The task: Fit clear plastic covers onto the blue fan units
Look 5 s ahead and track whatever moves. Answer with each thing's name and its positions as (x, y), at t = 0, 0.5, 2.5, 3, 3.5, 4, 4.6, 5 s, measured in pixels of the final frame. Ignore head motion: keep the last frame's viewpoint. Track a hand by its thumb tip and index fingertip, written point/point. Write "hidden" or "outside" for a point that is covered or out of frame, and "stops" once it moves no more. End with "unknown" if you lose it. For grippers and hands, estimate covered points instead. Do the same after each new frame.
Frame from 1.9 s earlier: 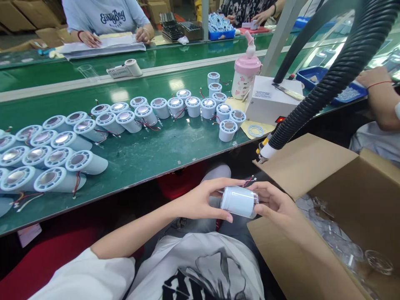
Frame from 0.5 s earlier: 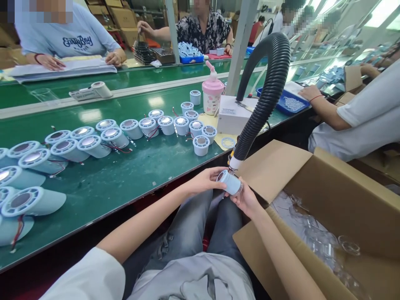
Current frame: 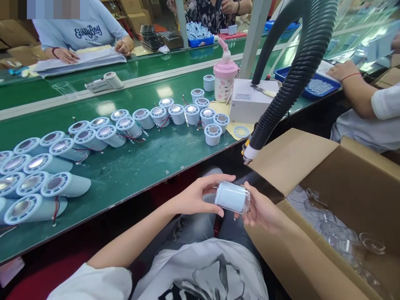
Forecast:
blue fan unit: (231, 197) (227, 208) (200, 75) stops
clear plastic cover: (237, 199) (234, 209) (199, 79) stops
blue fan unit: (66, 185) (66, 185) (66, 185) (57, 198) (167, 194) (207, 205) (217, 202) (217, 204)
clear plastic cover: hidden hidden hidden hidden hidden (234, 200) (226, 202) (227, 204)
left hand: (224, 219)/(234, 180) (226, 228)/(230, 189) (57, 164)/(39, 178) (91, 189)/(77, 186) (172, 176)/(180, 182) (220, 209)/(220, 197) (221, 220)/(227, 186) (219, 226)/(225, 185)
right hand: (241, 183)/(232, 203) (253, 211)/(232, 197) unknown

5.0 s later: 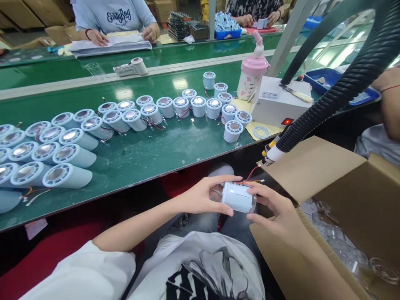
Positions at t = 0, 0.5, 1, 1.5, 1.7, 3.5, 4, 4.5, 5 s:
blue fan unit: (237, 197) (256, 172) (254, 164) (256, 168) (253, 167) hidden hidden (212, 187) (214, 185)
clear plastic cover: (242, 198) (259, 177) (255, 168) (258, 173) (255, 172) hidden hidden hidden hidden
left hand: (234, 217)/(243, 181) (258, 171)/(257, 161) (257, 160)/(254, 153) (260, 166)/(256, 157) (257, 166)/(254, 156) unknown
right hand: (248, 214)/(246, 194) (258, 186)/(265, 176) (256, 177)/(262, 167) (262, 182)/(264, 172) (259, 181)/(262, 171) unknown

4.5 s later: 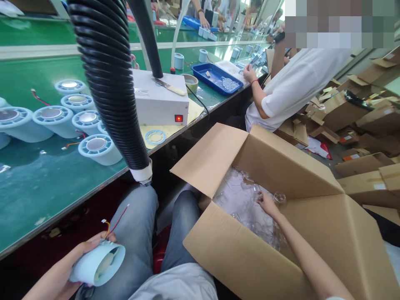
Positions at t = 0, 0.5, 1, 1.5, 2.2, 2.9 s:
blue fan unit: (99, 263) (95, 264) outside (97, 291) (96, 299) outside
clear plastic cover: hidden (265, 199) (145, 241) (115, 285) (109, 294) outside
left hand: (103, 231)/(111, 237) (104, 238)/(114, 241) (119, 267)/(129, 270) outside/(120, 256) outside/(107, 256) outside/(100, 271)
right hand: (254, 199)/(255, 196) (264, 188)/(265, 195) (157, 253)/(127, 244) (127, 260)/(134, 281) outside/(124, 270) outside/(126, 262)

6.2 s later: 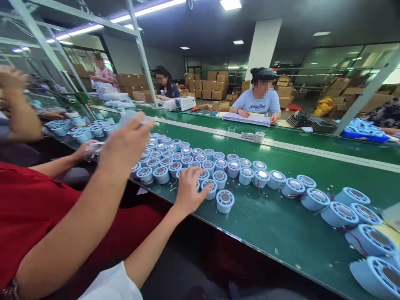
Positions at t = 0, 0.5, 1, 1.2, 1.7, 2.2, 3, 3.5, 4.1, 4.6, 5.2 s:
blue fan unit: (207, 188) (263, 240) outside outside outside outside outside outside outside outside outside
left hand: (213, 182)/(209, 170) (270, 228)/(264, 232) outside outside outside outside outside outside outside outside outside

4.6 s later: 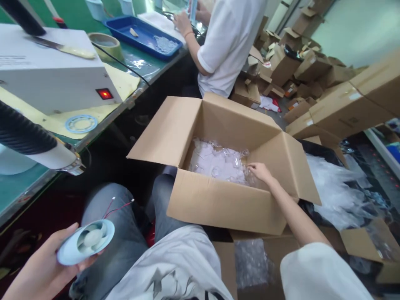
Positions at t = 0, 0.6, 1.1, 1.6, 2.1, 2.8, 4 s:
blue fan unit: (86, 242) (74, 261) (70, 291) outside outside outside outside
clear plastic cover: hidden (241, 156) (127, 227) (68, 289) (57, 296) outside outside
left hand: (87, 228)/(96, 228) (75, 246)/(82, 240) (76, 254)/(96, 254) outside/(58, 267) outside/(43, 270) outside outside
right hand: (251, 164)/(252, 162) (234, 158)/(236, 162) (142, 234)/(103, 237) (46, 294)/(86, 284) outside/(47, 298) outside/(44, 297) (64, 267)/outside

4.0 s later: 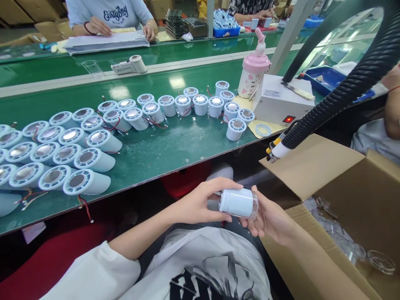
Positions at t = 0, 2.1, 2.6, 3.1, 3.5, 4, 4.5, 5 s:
blue fan unit: (237, 203) (150, 78) stops
clear plastic cover: (244, 204) (152, 81) stops
blue fan unit: (136, 118) (136, 118) (132, 132) (209, 187) (225, 187) (231, 188) (236, 196) (237, 197)
clear plastic cover: hidden hidden hidden (258, 196) (237, 193) (236, 190) (243, 197) (244, 198)
left hand: (233, 224)/(244, 189) (140, 73)/(133, 73) (143, 127)/(136, 118) (208, 163)/(216, 178) (234, 202)/(234, 181) (233, 208)/(237, 175) (236, 220)/(244, 176) (236, 222)/(246, 179)

